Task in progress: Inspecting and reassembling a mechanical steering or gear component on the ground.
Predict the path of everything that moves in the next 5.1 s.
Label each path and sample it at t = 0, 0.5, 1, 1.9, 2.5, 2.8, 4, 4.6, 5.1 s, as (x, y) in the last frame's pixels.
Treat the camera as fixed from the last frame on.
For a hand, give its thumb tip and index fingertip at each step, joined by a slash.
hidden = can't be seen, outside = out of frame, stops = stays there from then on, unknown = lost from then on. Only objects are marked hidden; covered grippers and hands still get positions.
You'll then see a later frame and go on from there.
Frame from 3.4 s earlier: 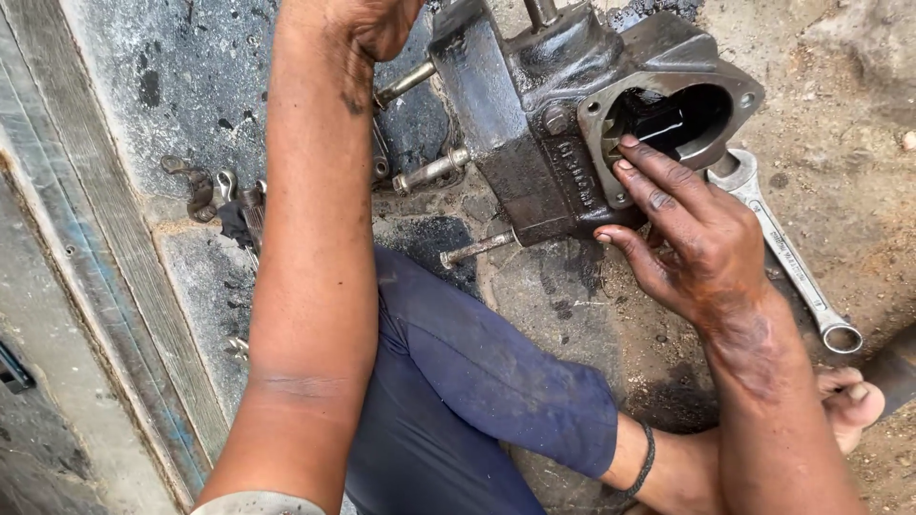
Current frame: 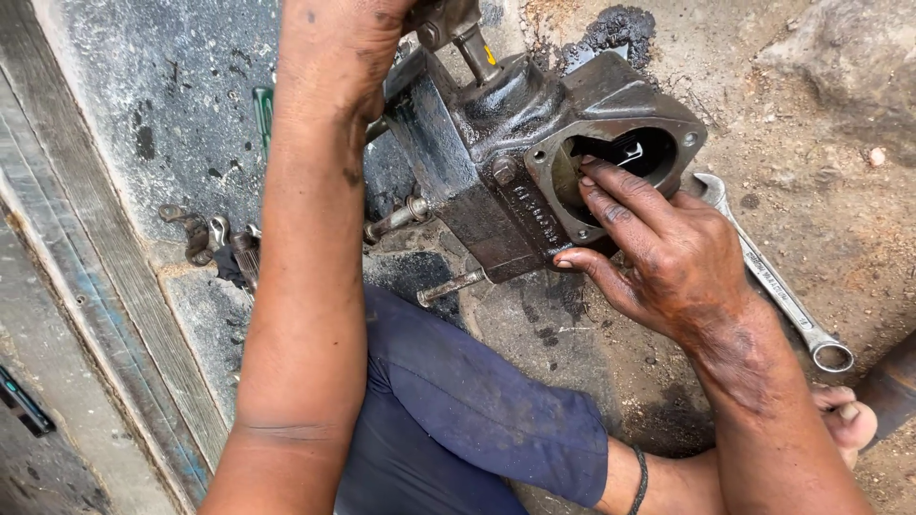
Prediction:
metal universal joint on steering input shaft: (447, 17) (443, 12) (440, 12) (446, 8) (439, 9) (441, 8) outside outside outside
left hand: outside outside outside outside outside outside outside outside (492, 29)/outside
right hand: (562, 263)/(589, 192) (566, 263)/(591, 193) (566, 264)/(587, 190) (572, 274)/(572, 200) (570, 274)/(570, 206) (572, 276)/(573, 207) (573, 249)/(578, 184) (575, 228)/(600, 159) (564, 244)/(589, 184)

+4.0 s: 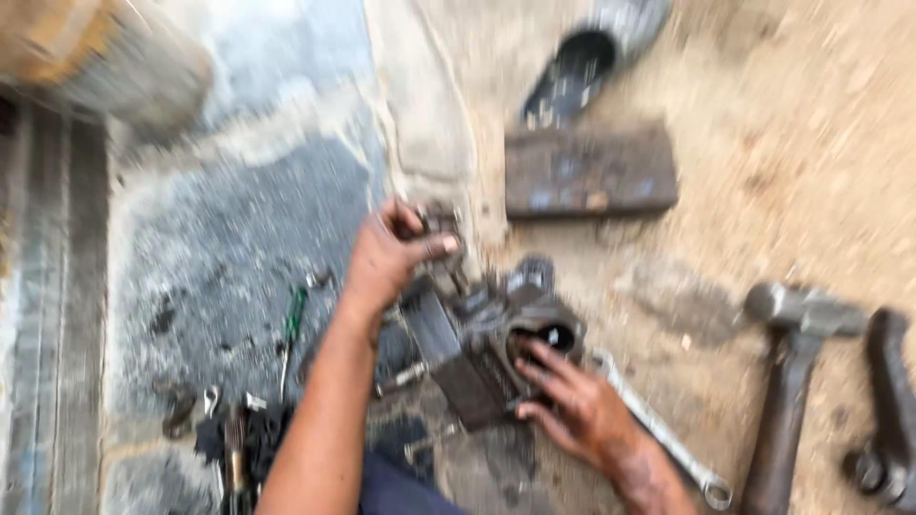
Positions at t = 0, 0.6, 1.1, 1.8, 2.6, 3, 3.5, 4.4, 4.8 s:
metal universal joint on steering input shaft: (438, 235) (457, 264) (450, 262) (456, 266) (440, 251) (449, 272) (438, 252) (437, 254) (426, 251)
left hand: (450, 244)/(416, 229) (475, 263)/(452, 234) (467, 282)/(453, 249) (454, 269)/(450, 242) (452, 250)/(436, 246) (429, 252)/(452, 232) (440, 237)/(436, 224) (424, 255)/(434, 233) (455, 249)/(416, 237)
right hand: (520, 414)/(519, 369) (520, 401)/(532, 356) (513, 411)/(526, 371) (521, 421)/(528, 379) (517, 427)/(517, 379) (526, 419)/(528, 379) (515, 412)/(511, 369) (515, 411)/(511, 371) (504, 415)/(503, 374)

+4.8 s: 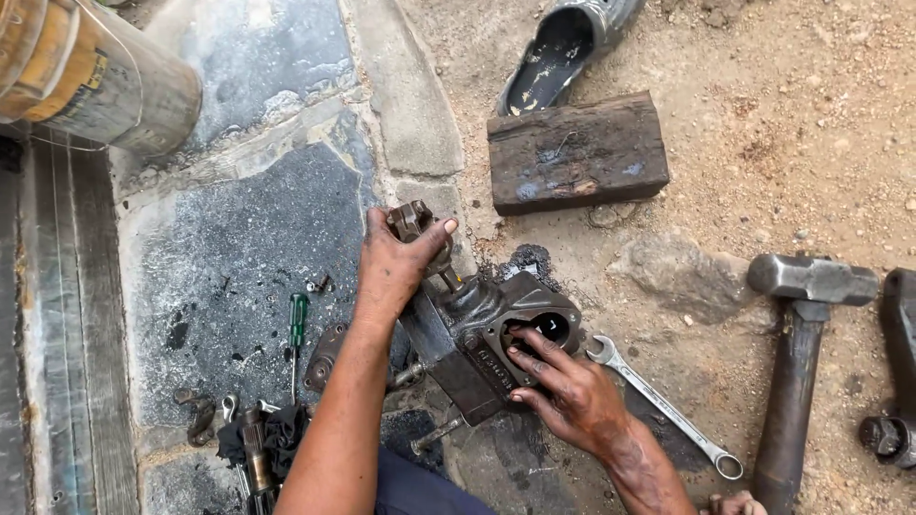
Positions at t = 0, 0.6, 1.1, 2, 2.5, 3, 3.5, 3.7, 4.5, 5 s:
metal universal joint on steering input shaft: (421, 233) (422, 230) (419, 241) (426, 242) (428, 244) (426, 241) (432, 236) (437, 234) stops
left hand: (451, 229)/(410, 218) (461, 235)/(402, 192) (425, 211)/(404, 208) (402, 205)/(412, 230) (415, 207)/(417, 214) (427, 214)/(407, 217) (471, 216)/(397, 208) (466, 222)/(424, 210) (456, 208)/(443, 208) (421, 208)/(441, 190)

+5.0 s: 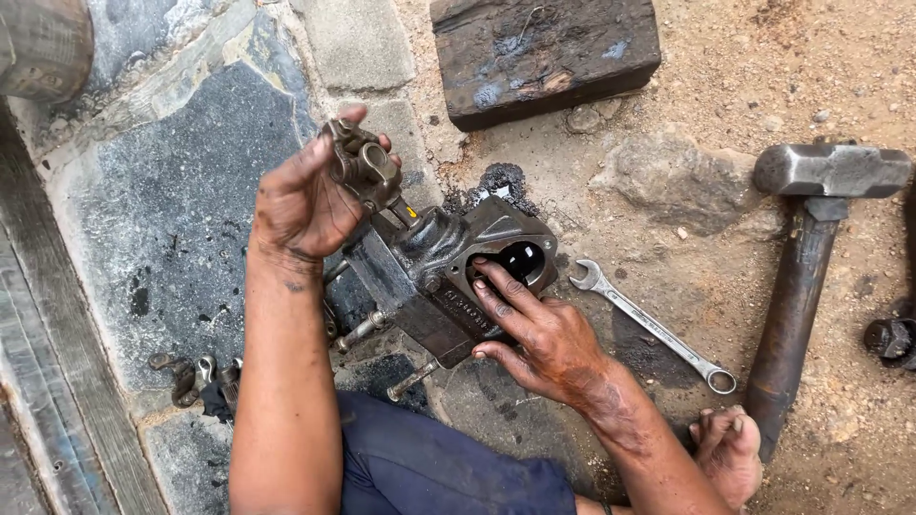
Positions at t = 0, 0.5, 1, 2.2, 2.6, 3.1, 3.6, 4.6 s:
left hand: (330, 143)/(361, 114) (419, 149)/(367, 133) (352, 168)/(364, 114) (358, 186)/(350, 116) (354, 173)/(342, 111) (366, 179)/(352, 136) (387, 175)/(368, 132) (362, 161)/(351, 123)
right hand: (477, 357)/(474, 288) (479, 358)/(476, 288) (481, 356)/(478, 291) (503, 349)/(494, 305) (570, 295)/(577, 249) (553, 307)/(565, 244) (555, 303)/(561, 244) (499, 358)/(506, 330)

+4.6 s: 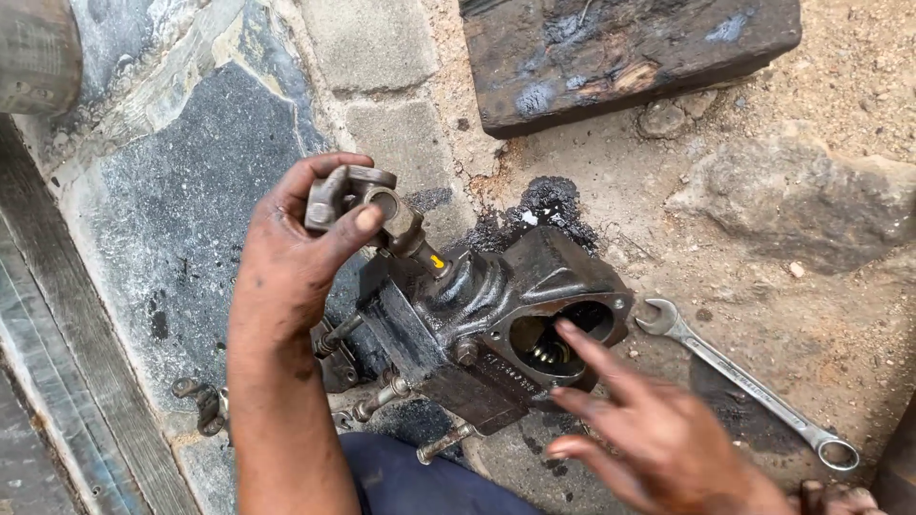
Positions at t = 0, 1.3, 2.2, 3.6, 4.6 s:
metal universal joint on steering input shaft: (368, 209) (385, 199) (383, 197) (381, 202) (370, 201)
left hand: (381, 224)/(363, 165) (358, 234)/(353, 140) (368, 221)/(348, 141) (361, 229)/(359, 145) (351, 234)/(344, 142)
right hand: (561, 445)/(568, 402) (534, 457)/(557, 408) (532, 453)/(555, 402) (545, 452)/(582, 430) (508, 450)/(539, 415)

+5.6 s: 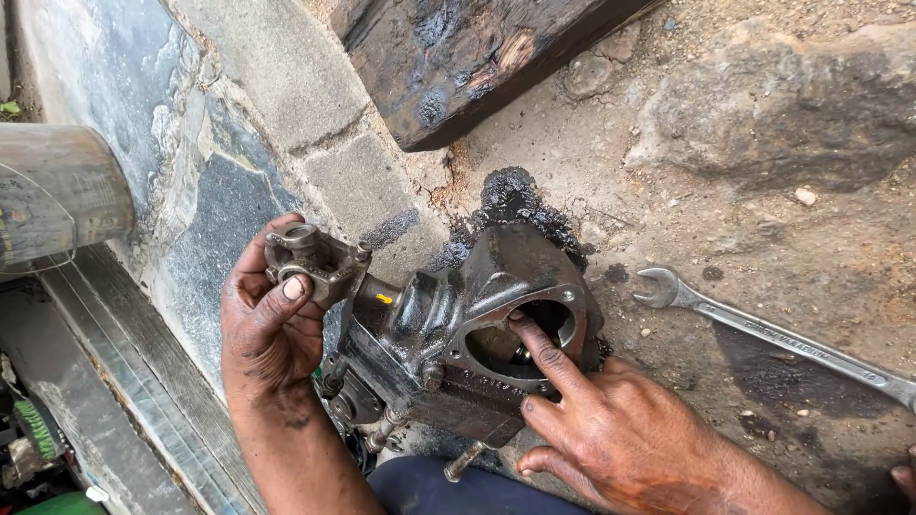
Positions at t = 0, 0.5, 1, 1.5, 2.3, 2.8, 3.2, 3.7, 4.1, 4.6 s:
metal universal joint on steering input shaft: (315, 263) (321, 264) (318, 260) (319, 261) (312, 266) (337, 247) (345, 235) (414, 164) (409, 171) (374, 198)
left hand: (298, 282)/(292, 220) (305, 287)/(299, 217) (306, 274)/(297, 218) (303, 274)/(298, 216) (290, 302)/(292, 212) (308, 271)/(304, 206) (320, 267)/(289, 219) (370, 171)/(367, 147) (402, 184)/(424, 180) (349, 234)/(377, 148)
right hand: (527, 474)/(558, 426) (532, 475)/(563, 429) (529, 471)/(564, 426) (531, 473)/(566, 426) (557, 471)/(586, 419) (587, 460)/(615, 403) (577, 458)/(594, 408) (586, 453)/(598, 422) (597, 447)/(620, 449) (622, 433)/(632, 414)

